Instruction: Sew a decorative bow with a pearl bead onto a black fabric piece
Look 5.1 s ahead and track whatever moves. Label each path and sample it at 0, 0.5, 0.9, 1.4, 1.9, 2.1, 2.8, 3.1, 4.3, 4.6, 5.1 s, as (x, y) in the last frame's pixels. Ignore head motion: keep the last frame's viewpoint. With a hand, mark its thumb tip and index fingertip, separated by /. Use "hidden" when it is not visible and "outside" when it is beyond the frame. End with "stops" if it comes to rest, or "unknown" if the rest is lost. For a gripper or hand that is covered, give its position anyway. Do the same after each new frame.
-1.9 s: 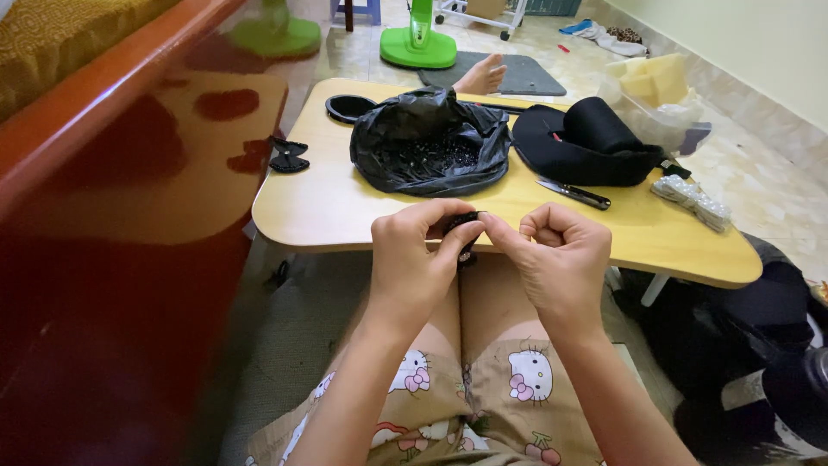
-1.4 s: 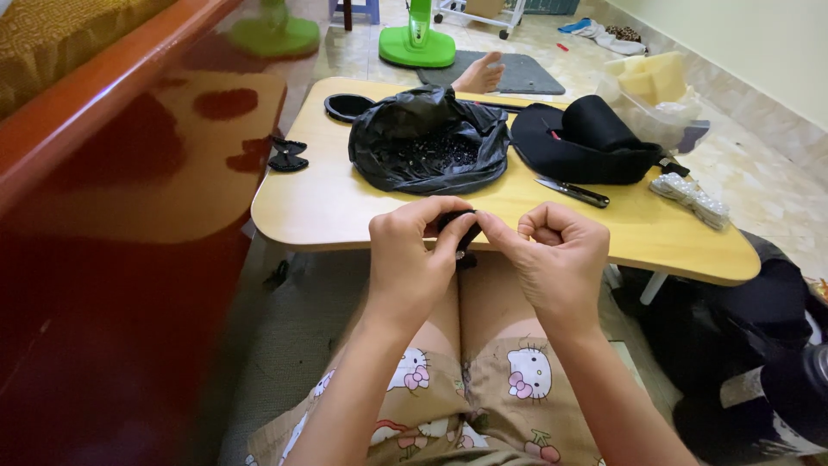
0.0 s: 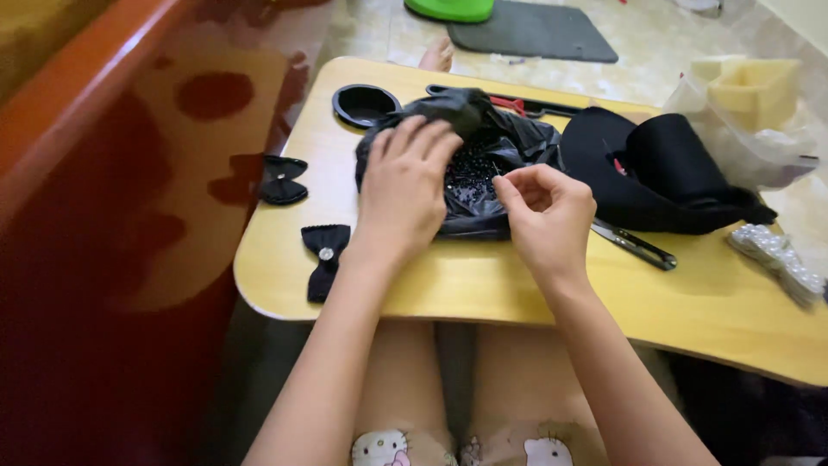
threaded sewing needle: (498, 172) (483, 158) (484, 151) (488, 155) (489, 139) (489, 136) (481, 144) (483, 142) (483, 146) (497, 136) (503, 142)
left hand: (432, 168)/(459, 139) (447, 153)/(429, 146) (447, 158)/(441, 154) (461, 158)/(462, 149) (474, 118)/(469, 121) (483, 132)/(462, 124) (476, 140)/(462, 130) (479, 141)/(468, 129) (479, 142)/(470, 127) (467, 141)/(470, 115) (419, 130)/(419, 118)
right hand: (499, 184)/(502, 183) (490, 170)/(485, 162) (491, 161)/(485, 157) (493, 164)/(490, 162) (494, 152)/(489, 147) (495, 148)/(493, 142) (484, 153)/(482, 142) (487, 151)/(486, 143) (484, 155)/(484, 152) (496, 145)/(501, 139) (505, 152)/(502, 153)

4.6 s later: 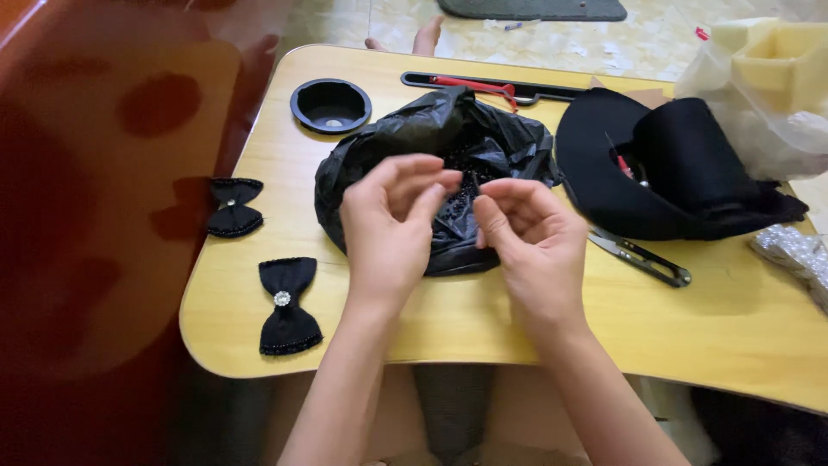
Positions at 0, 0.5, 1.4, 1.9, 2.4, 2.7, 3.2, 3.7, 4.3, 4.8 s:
threaded sewing needle: (476, 186) (485, 184) (498, 181) (470, 190) (471, 192) (480, 185) (485, 182) (482, 185) (480, 190) (459, 192)
left hand: (440, 191)/(442, 161) (383, 169)/(383, 153) (456, 170)/(445, 172) (463, 177)/(451, 174) (465, 178)/(451, 170) (453, 181)/(432, 159) (394, 219)/(406, 213) (371, 221)/(381, 195) (381, 220)/(378, 211) (431, 189)/(410, 172)
right hand: (476, 199)/(482, 188) (488, 197)/(484, 197) (503, 193)/(497, 193) (470, 204)/(470, 204) (469, 203)/(469, 202) (477, 203)/(478, 200) (485, 199)/(484, 195) (484, 202)/(483, 203) (482, 205)/(481, 208) (468, 207)/(464, 204)

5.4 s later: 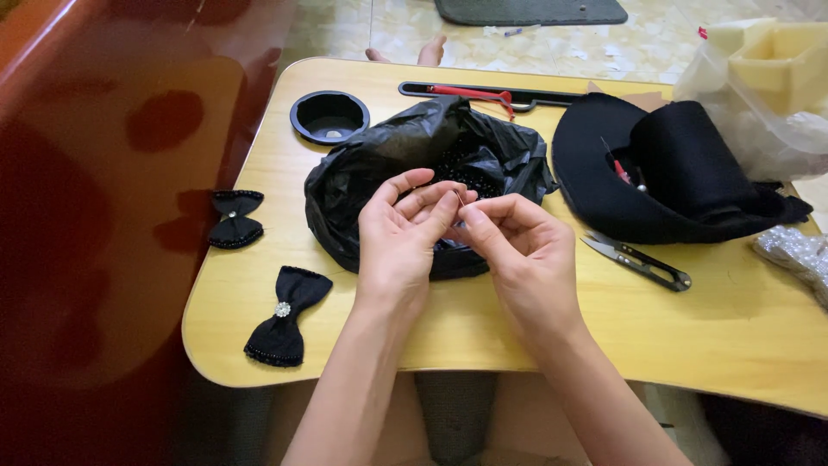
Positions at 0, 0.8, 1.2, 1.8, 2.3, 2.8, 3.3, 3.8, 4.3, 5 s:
threaded sewing needle: (461, 201) (476, 188) (481, 184) (469, 190) (468, 192) (464, 191) (462, 199) (455, 202) stops
left hand: (453, 193)/(427, 173) (436, 193)/(415, 167) (301, 161)/(303, 158) (378, 195)/(379, 186) (388, 210)/(378, 216) (417, 181)/(412, 187) (449, 198)/(437, 190) (444, 190)/(434, 185) (452, 189)/(436, 179) (446, 189)/(428, 172)
right hand: (466, 205)/(462, 205) (479, 201)/(474, 200) (486, 195)/(475, 183) (474, 205)/(472, 202) (471, 206)/(471, 201) (467, 207)/(466, 202) (467, 209)/(465, 205) (461, 216)/(461, 210) stops

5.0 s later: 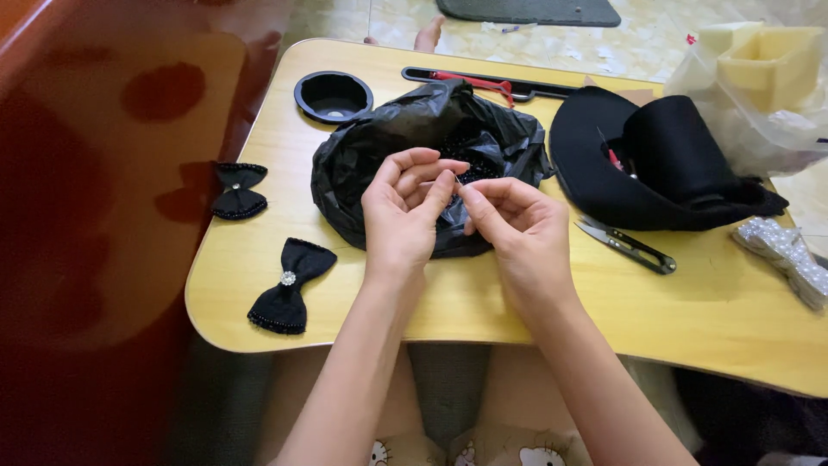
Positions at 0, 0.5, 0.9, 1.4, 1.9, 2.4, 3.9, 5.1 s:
large black bow with rhinestone center: (288, 281) (288, 281) (288, 281) (457, 342) (536, 445) outside (511, 465) (335, 368)
threaded sewing needle: (458, 183) (477, 185) (609, 171) (693, 238) (624, 425) outside outside (670, 365)
left hand: (451, 173)/(434, 155) (475, 191)/(452, 165) (443, 235)/(437, 195) (461, 310)/(446, 257) (547, 438)/(549, 377) outside/(555, 441) outside (300, 406)/(307, 385)
right hand: (464, 194)/(465, 190) (465, 194)/(478, 169) (612, 173)/(593, 178) (713, 236)/(696, 239) (638, 448)/(594, 415) outside outside (682, 377)/(671, 374)

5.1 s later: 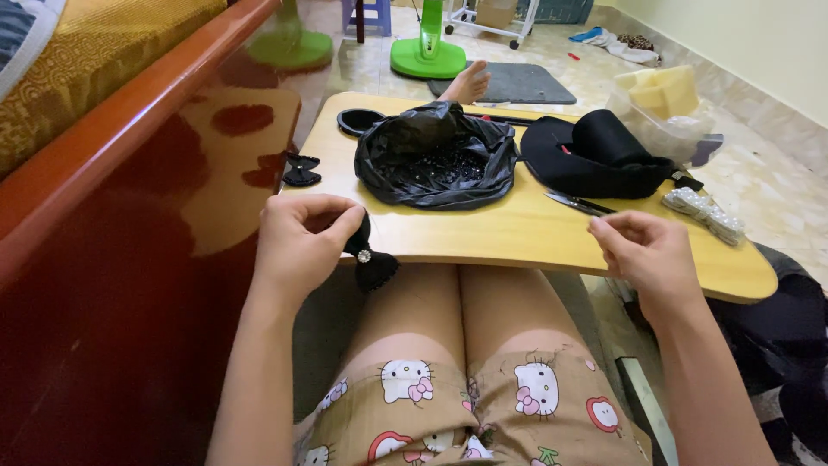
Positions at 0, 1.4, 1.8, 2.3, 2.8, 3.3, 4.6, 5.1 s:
large black bow with rhinestone center: (365, 255) (406, 265) (436, 251) (446, 253) (447, 253) (449, 245) (465, 253) (453, 271)
threaded sewing needle: (589, 221) hidden (467, 220) (458, 228) (459, 226) (459, 224) hidden (645, 192)
left hand: (354, 214)/(357, 211) (405, 225)/(414, 221) (427, 214)/(434, 207) (447, 212)/(453, 209) (448, 212)/(453, 213) (451, 211)/(456, 214) (479, 237)/(487, 237) (459, 239)/(462, 231)
right hand: (596, 224)/(592, 230) (645, 180)/(620, 189) (494, 220)/(471, 212) (470, 231)/(453, 225) (474, 231)/(453, 224) (473, 227)/(455, 230) (570, 176)/(564, 182) (656, 184)/(642, 193)

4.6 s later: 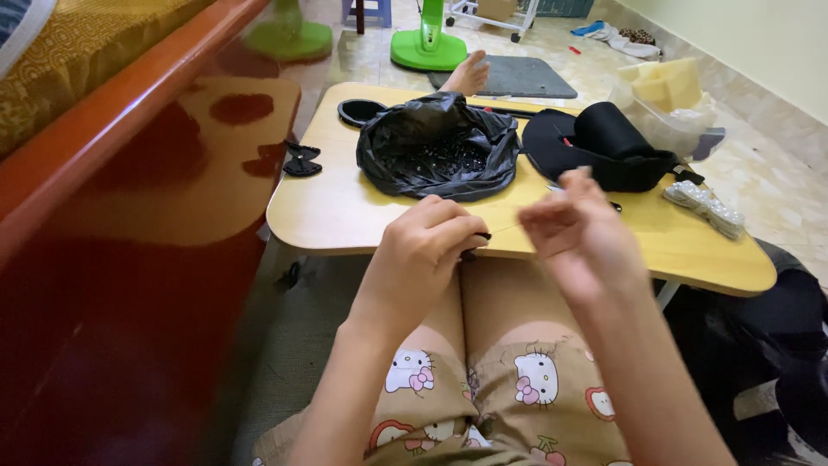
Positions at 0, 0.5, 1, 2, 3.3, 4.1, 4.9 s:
large black bow with rhinestone center: (468, 249) (456, 267) (469, 286) (467, 280) (472, 282) (467, 287) (374, 203)
threaded sewing needle: hidden (648, 189) (648, 172) (488, 231) (485, 233) (474, 232) (516, 155)
left hand: (483, 232)/(491, 233) (462, 234)/(465, 226) (472, 240)/(479, 237) (467, 230)/(473, 227) (472, 229)/(480, 228) (469, 243)/(474, 239) (378, 171)/(377, 168)
right hand: (574, 172)/(568, 178) (659, 181)/(645, 190) (660, 171)/(643, 185) (488, 225)/(490, 224) (492, 227)/(491, 230) (474, 231)/(479, 223) (522, 153)/(522, 153)

